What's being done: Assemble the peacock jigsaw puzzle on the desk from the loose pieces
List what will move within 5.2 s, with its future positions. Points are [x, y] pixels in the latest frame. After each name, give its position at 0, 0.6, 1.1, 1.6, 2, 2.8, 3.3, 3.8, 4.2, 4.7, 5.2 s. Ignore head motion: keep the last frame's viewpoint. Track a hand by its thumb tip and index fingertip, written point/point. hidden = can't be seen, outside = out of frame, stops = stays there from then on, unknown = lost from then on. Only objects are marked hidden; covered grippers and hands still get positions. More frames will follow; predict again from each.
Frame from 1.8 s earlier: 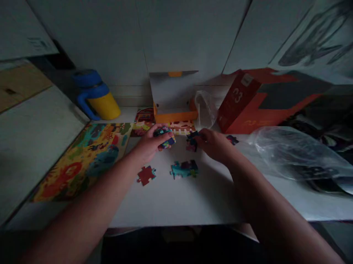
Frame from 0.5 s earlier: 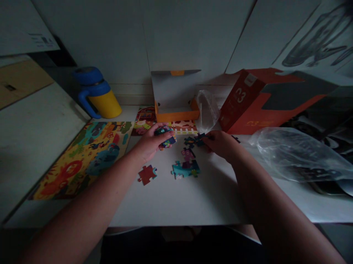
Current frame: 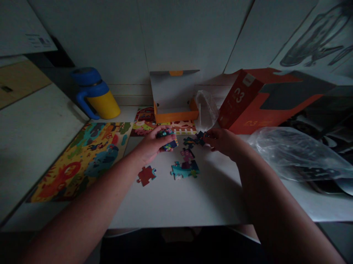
pink puzzle piece: [188, 155] [188, 155] [188, 155] [188, 155] [188, 155] [191, 159] [201, 155] [205, 153] [207, 148] [206, 149] [196, 155]
blue patterned edge puzzle piece: [200, 139] [201, 145] [196, 145] [193, 144] stops
right hand: [202, 139]/[202, 141] [200, 143]/[198, 142] [196, 142]/[197, 142] [191, 139]/[193, 139] [188, 140]/[187, 140] [192, 165]/[192, 154] [199, 161]/[202, 151] [203, 159]/[209, 154] [201, 151]/[208, 150] [202, 152]/[206, 146] [196, 161]/[196, 150]

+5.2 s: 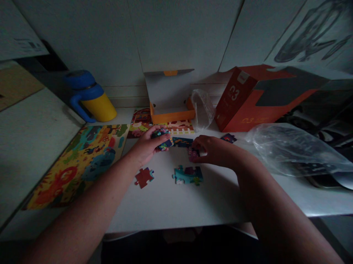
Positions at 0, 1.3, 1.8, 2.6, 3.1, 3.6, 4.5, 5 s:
blue corner puzzle piece: hidden hidden hidden [192, 130] [199, 143] hidden hidden [198, 145]
teal and purple joined puzzle section: [188, 175] [185, 177] [187, 189] stops
yellow and teal puzzle piece: hidden hidden hidden [170, 142] [168, 138] [171, 140] [185, 139] [204, 208]
right hand: [193, 161]/[193, 150] [196, 189]/[189, 174] [176, 157]/[179, 144] [193, 133]/[195, 123] [198, 144]/[198, 143] [190, 137]/[191, 134] [188, 138]/[189, 134] [207, 200]/[211, 200]

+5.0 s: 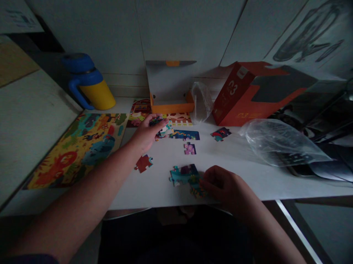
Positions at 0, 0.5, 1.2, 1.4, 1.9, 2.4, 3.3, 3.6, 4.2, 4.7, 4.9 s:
stack of puzzle pieces: [161, 128] [161, 127] [162, 128] [161, 128] [163, 129] [164, 130] [166, 133] [163, 131] [163, 130] [163, 131] [165, 133]
teal and white puzzle piece: [166, 131] [166, 130] [167, 130] [166, 130] [167, 132] [170, 134] [181, 136] [186, 187] [186, 192] stops
left hand: [170, 120]/[162, 117] [170, 120]/[163, 117] [169, 120]/[163, 118] [169, 120]/[163, 118] [172, 123]/[166, 119] [173, 124]/[166, 119] [177, 128]/[175, 125] [173, 121]/[169, 121] [172, 120]/[167, 121] [171, 121]/[169, 122] [171, 120]/[171, 124]
right hand: [201, 183]/[204, 184] [201, 183]/[197, 184] [207, 195]/[192, 189] [207, 195]/[192, 189] [199, 195]/[187, 187] [203, 203]/[192, 195] [180, 144]/[180, 132] [195, 195]/[190, 177] [194, 203]/[188, 186] [195, 203]/[189, 202] [192, 191]/[188, 177]

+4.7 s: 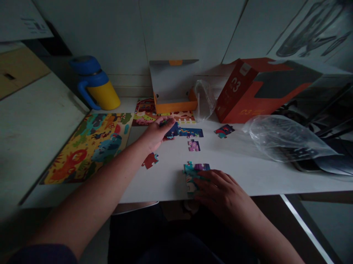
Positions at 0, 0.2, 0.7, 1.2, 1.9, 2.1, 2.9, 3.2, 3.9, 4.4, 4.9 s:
stack of puzzle pieces: [168, 128] [170, 131] [169, 129] [141, 109] [132, 108] [130, 107] [149, 117] [154, 122] [159, 120] stops
navy corner puzzle piece: [173, 130] [175, 132] [172, 158] [170, 158] [147, 135] [139, 133] hidden hidden hidden hidden hidden
teal spotted puzzle piece: hidden hidden [174, 132] [144, 108] [135, 108] [132, 106] [153, 120] [166, 125] [173, 114] stops
left hand: [176, 119]/[173, 119] [175, 117]/[175, 121] [179, 121]/[172, 120] [139, 93]/[139, 101] [129, 93]/[130, 102] [125, 93]/[126, 100] [155, 106]/[151, 108] [163, 111]/[163, 117] [166, 121]/[164, 113] [168, 119]/[162, 112] [166, 117]/[162, 110]
right hand: [200, 197]/[194, 195] [198, 185]/[193, 172] [171, 167]/[175, 152] [174, 165]/[174, 153] [153, 141]/[149, 128] [144, 139]/[140, 125] [160, 128]/[158, 114] [165, 129]/[162, 120] [173, 113]/[178, 114] [171, 120]/[176, 119] [174, 116]/[180, 114]

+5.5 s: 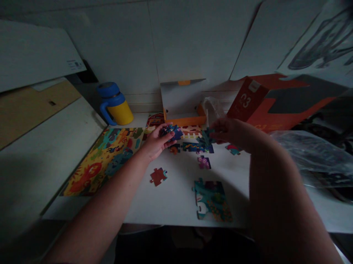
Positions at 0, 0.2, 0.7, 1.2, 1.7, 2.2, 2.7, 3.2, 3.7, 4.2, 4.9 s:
stack of puzzle pieces: [170, 133] [171, 134] [174, 137] [171, 135] [150, 120] [148, 124] stops
teal spotted puzzle piece: [206, 138] [228, 149] stops
navy edge puzzle piece: [176, 133] [176, 133] [185, 139] [190, 130] [168, 144] [155, 149] [155, 150] [152, 149] [154, 149] [159, 148] [159, 148]
left hand: [174, 133]/[171, 125] [175, 135]/[172, 125] [181, 140]/[178, 129] [178, 137]/[174, 126] [150, 118]/[145, 117] [149, 121]/[145, 121] [150, 121]/[145, 122] [151, 121]/[146, 122] stops
right hand: [208, 137]/[211, 132] [230, 147]/[231, 146] [191, 136]/[192, 131] [193, 125]/[195, 128] [171, 145]/[171, 138] [161, 145]/[162, 146] [159, 145]/[161, 144] [157, 155]/[155, 150] [156, 152]/[157, 148] [175, 155]/[172, 147] [172, 153]/[168, 150]

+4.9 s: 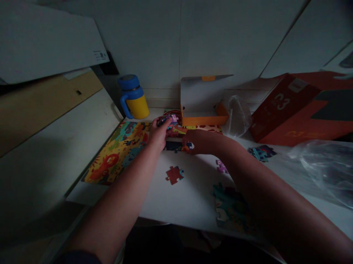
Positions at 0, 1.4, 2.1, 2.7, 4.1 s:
stack of puzzle pieces: [168, 121] [168, 121] [169, 121] [170, 121] [176, 125]
purple and pink puzzle piece: [174, 119] [174, 119] [175, 119] [175, 119] [183, 123]
left hand: [172, 117]/[164, 118] [172, 118]/[164, 118] [172, 118]/[164, 118] [173, 118]/[165, 117] [181, 122]/[174, 117]
right hand: [189, 151]/[184, 148] [198, 151]/[193, 139] [197, 150]/[192, 139] [213, 141]/[209, 132] [190, 148]/[191, 140]

